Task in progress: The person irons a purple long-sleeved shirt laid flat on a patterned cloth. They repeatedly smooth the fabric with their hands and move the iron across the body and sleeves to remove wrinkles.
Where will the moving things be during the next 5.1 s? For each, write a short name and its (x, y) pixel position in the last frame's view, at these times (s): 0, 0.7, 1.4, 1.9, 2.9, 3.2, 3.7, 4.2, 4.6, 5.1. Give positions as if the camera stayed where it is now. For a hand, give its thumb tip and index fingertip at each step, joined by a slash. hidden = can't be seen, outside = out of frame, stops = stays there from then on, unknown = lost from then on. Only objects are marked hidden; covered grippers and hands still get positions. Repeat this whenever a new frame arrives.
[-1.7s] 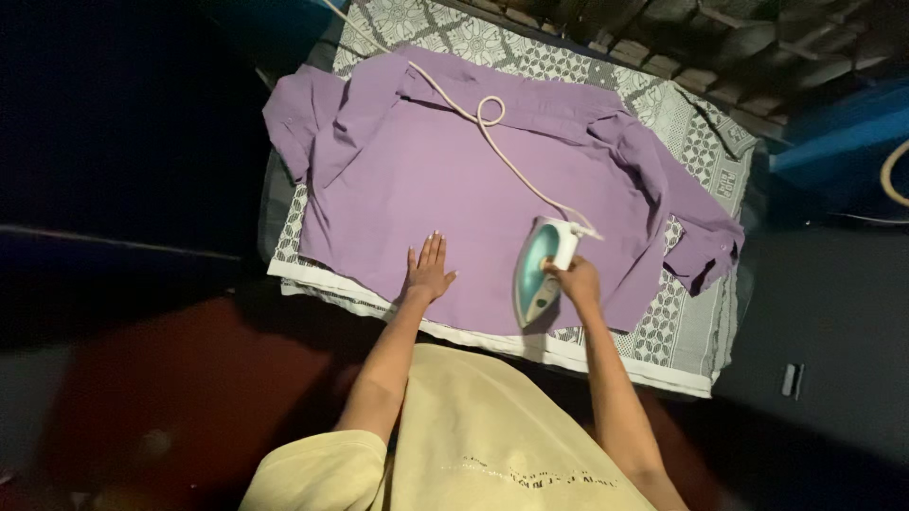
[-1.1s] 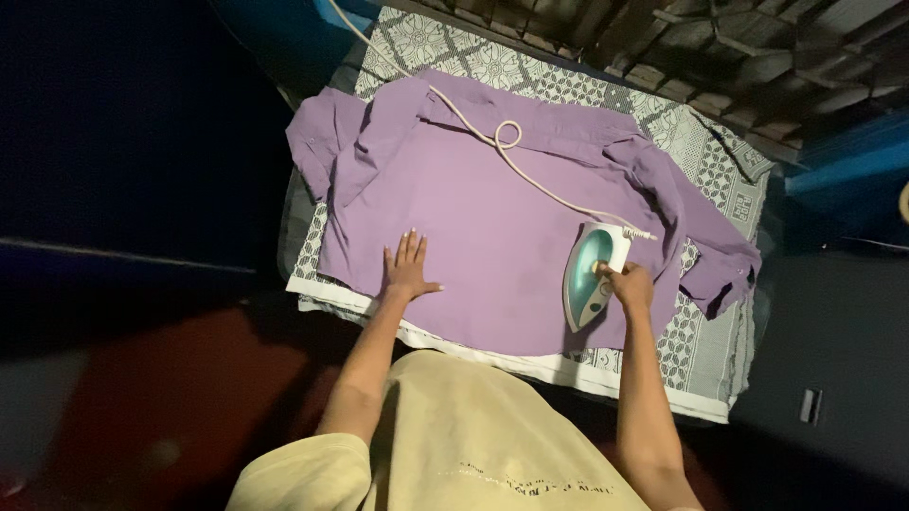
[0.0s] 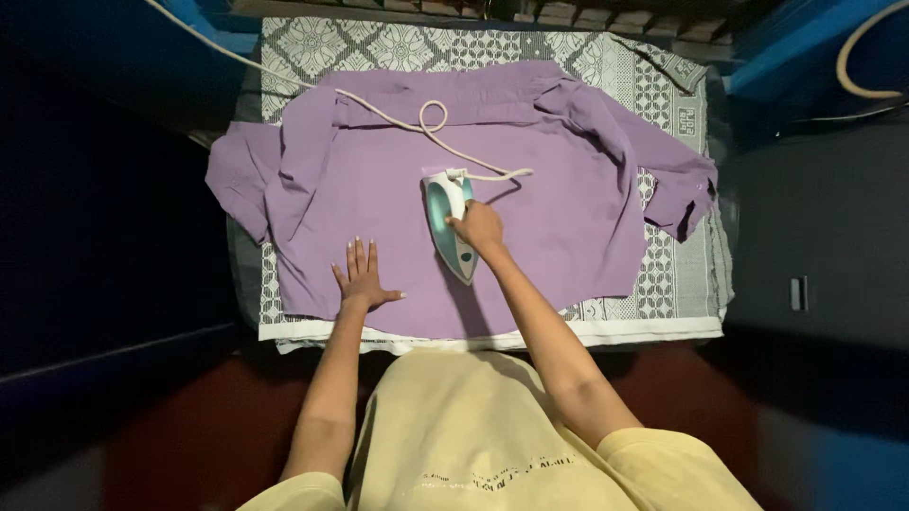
white and teal iron: (450, 223) (518, 209) (544, 201) (541, 202) (534, 263) (516, 273) (488, 287) (456, 289) (432, 284) (408, 281)
left hand: (403, 299)/(369, 241) (404, 299)/(372, 241) (405, 289)/(376, 248) (402, 285)/(379, 251) (416, 298)/(388, 255) (393, 301)/(370, 253) (368, 304)/(347, 250) (360, 305)/(343, 249) (345, 274)/(339, 244) (326, 275)/(335, 245)
right hand: (448, 222)/(464, 215) (513, 204)/(532, 207) (538, 195)/(552, 193) (535, 195)/(550, 194) (529, 267)/(544, 261) (511, 278)/(528, 273) (485, 292)/(499, 285) (454, 297)/(470, 287) (433, 295)/(448, 276) (410, 290)/(421, 274)

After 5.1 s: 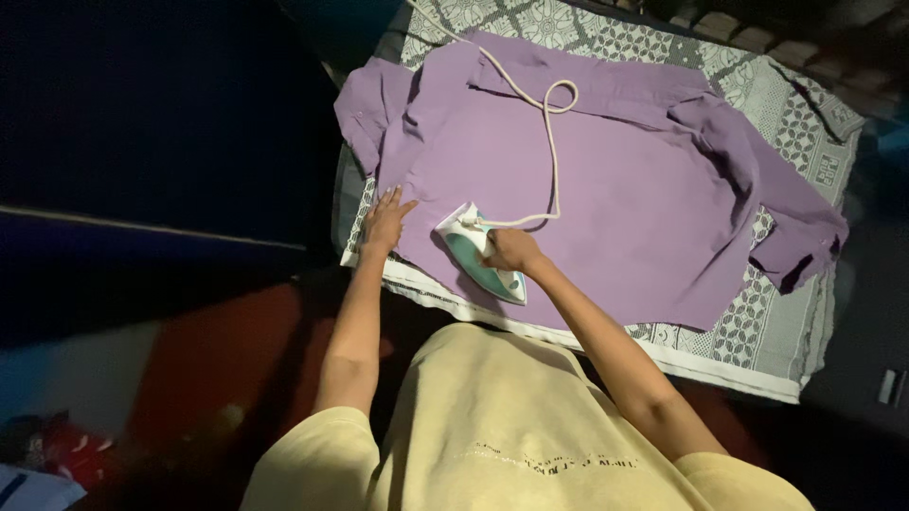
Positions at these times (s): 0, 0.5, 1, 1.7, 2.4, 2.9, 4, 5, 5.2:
white and teal iron: (480, 253) (461, 256) (466, 226) (537, 192) (615, 225) (640, 225) (619, 246) (486, 185) (470, 206)
left hand: (400, 227)/(416, 201) (398, 227)/(414, 202) (395, 225)/(411, 201) (393, 222)/(408, 202) (543, 232)/(538, 200) (558, 245)/(545, 208) (523, 263)/(505, 231) (411, 247)/(396, 214) (398, 241)/(402, 214)
right hand: (481, 262)/(493, 249) (469, 267)/(469, 250) (475, 227)/(484, 221) (547, 185)/(557, 192) (622, 217)/(637, 229) (644, 220)/(659, 231) (629, 258)/(638, 248) (490, 184)/(504, 185) (478, 215)/(487, 217)

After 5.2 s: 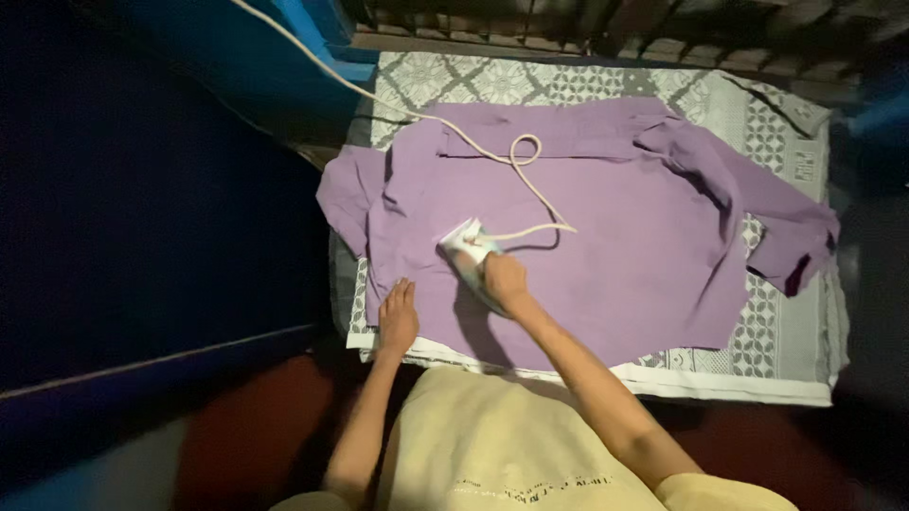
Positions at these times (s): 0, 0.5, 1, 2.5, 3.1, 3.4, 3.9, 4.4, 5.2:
white and teal iron: (474, 263) (531, 279) (620, 280) (735, 78) (720, 85) stops
purple long-sleeved shirt: (555, 234) (555, 234) (555, 234) (555, 234) (555, 234) (555, 234) (555, 234) (543, 238) (551, 260)
left hand: (411, 306)/(411, 280) (422, 297)/(414, 272) (532, 275)/(509, 245) (552, 267)/(525, 237) (542, 274)/(514, 247) (543, 279)/(517, 248) (496, 349)/(499, 306) (483, 332)/(482, 329) (477, 407)/(471, 395)
right hand: (483, 269)/(493, 268) (545, 291)/(556, 292) (618, 289)/(642, 288) (739, 97)/(760, 81) (741, 148)/(766, 131) (637, 326)/(659, 292) (642, 325)/(647, 317) (650, 341)/(652, 342) (640, 371)/(646, 369)

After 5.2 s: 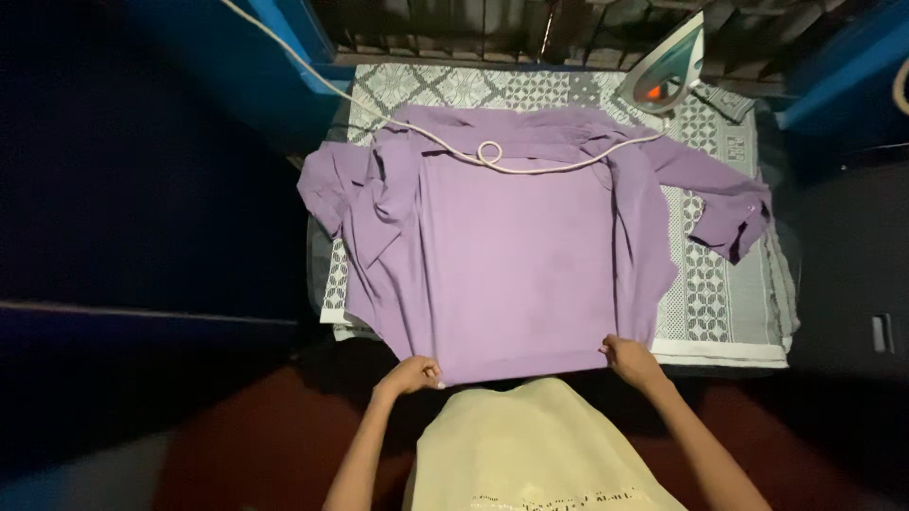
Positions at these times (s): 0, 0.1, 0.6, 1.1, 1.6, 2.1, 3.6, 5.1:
purple long-sleeved shirt: (511, 244) (513, 245) (503, 239) (505, 238) (516, 218) (529, 196) (514, 210) (510, 216)
left hand: (444, 388)/(439, 378) (443, 392)/(439, 382) (438, 315)/(437, 313) (420, 230)/(399, 221) (418, 186)/(404, 196) (431, 154)/(420, 149) (500, 233)/(501, 221) (379, 295)/(372, 295)
right hand: (598, 345)/(605, 344) (597, 351)/(604, 349) (597, 327)/(604, 328) (604, 243)/(621, 239) (642, 201)/(647, 212) (657, 151)/(679, 141) (516, 227)/(517, 209) (606, 299)/(615, 305)

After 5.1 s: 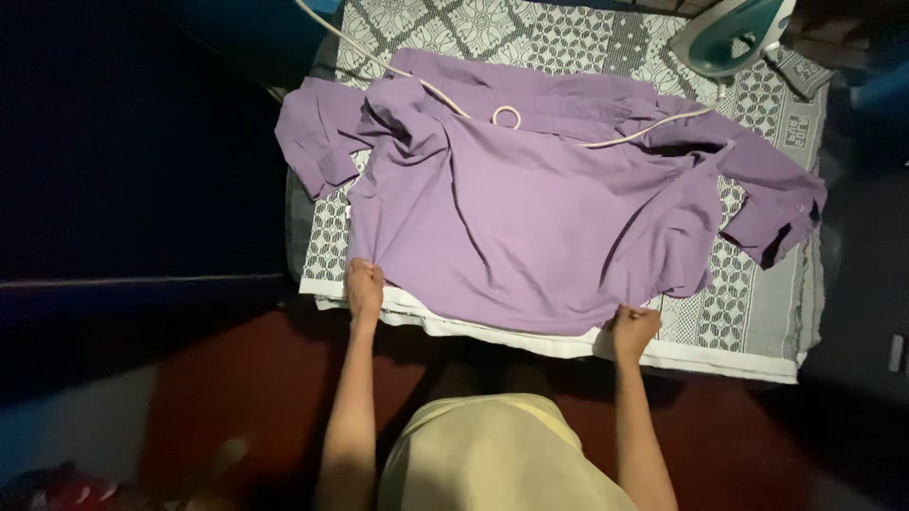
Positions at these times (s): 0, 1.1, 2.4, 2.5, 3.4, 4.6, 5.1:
purple long-sleeved shirt: (533, 197) (547, 205) (543, 213) (543, 213) (527, 171) (528, 186) (544, 194)
left hand: (378, 268)/(370, 267) (519, 313)/(519, 304) (516, 261)/(516, 253) (512, 218)/(512, 208) (458, 116)/(453, 117) (485, 236)/(467, 208) (423, 241)/(404, 221)
right hand: (624, 299)/(634, 306) (636, 300)/(646, 308) (618, 282)/(630, 276) (599, 245)/(610, 234) (622, 111)/(626, 114) (522, 251)/(537, 220) (632, 260)/(649, 245)

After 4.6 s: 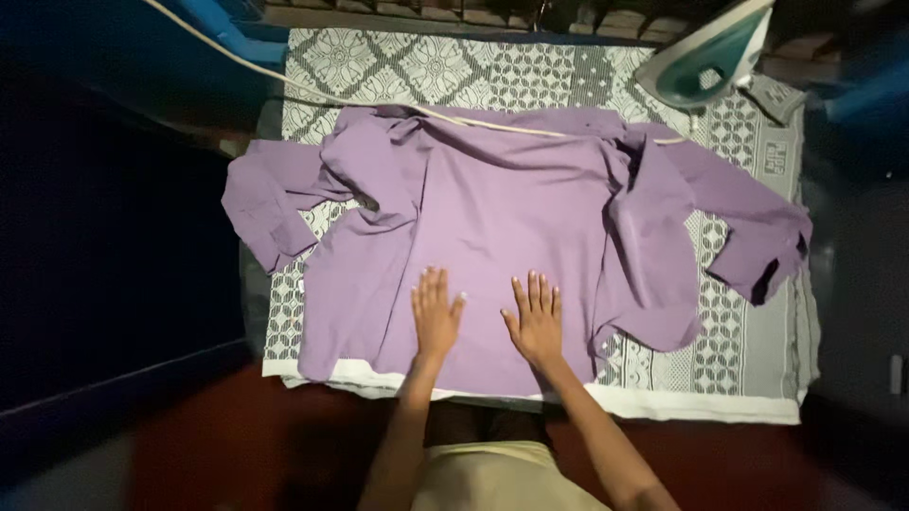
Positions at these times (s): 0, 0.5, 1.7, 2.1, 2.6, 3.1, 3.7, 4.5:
purple long-sleeved shirt: (506, 246) (523, 251) (520, 257) (520, 253) (519, 250) (520, 260) stops
left hand: (464, 300)/(443, 272) (399, 305)/(378, 285) (449, 354)/(436, 337) (446, 386)/(437, 367) (443, 371)/(442, 369) (475, 283)/(481, 279) (476, 246)/(463, 214) (486, 339)/(470, 304)
right hand: (504, 314)/(517, 280) (619, 318)/(636, 299) (512, 360)/(541, 320) (508, 389)/(536, 332) (528, 399)/(536, 343) (531, 284)/(537, 263) (538, 242)/(546, 212) (516, 327)/(535, 292)

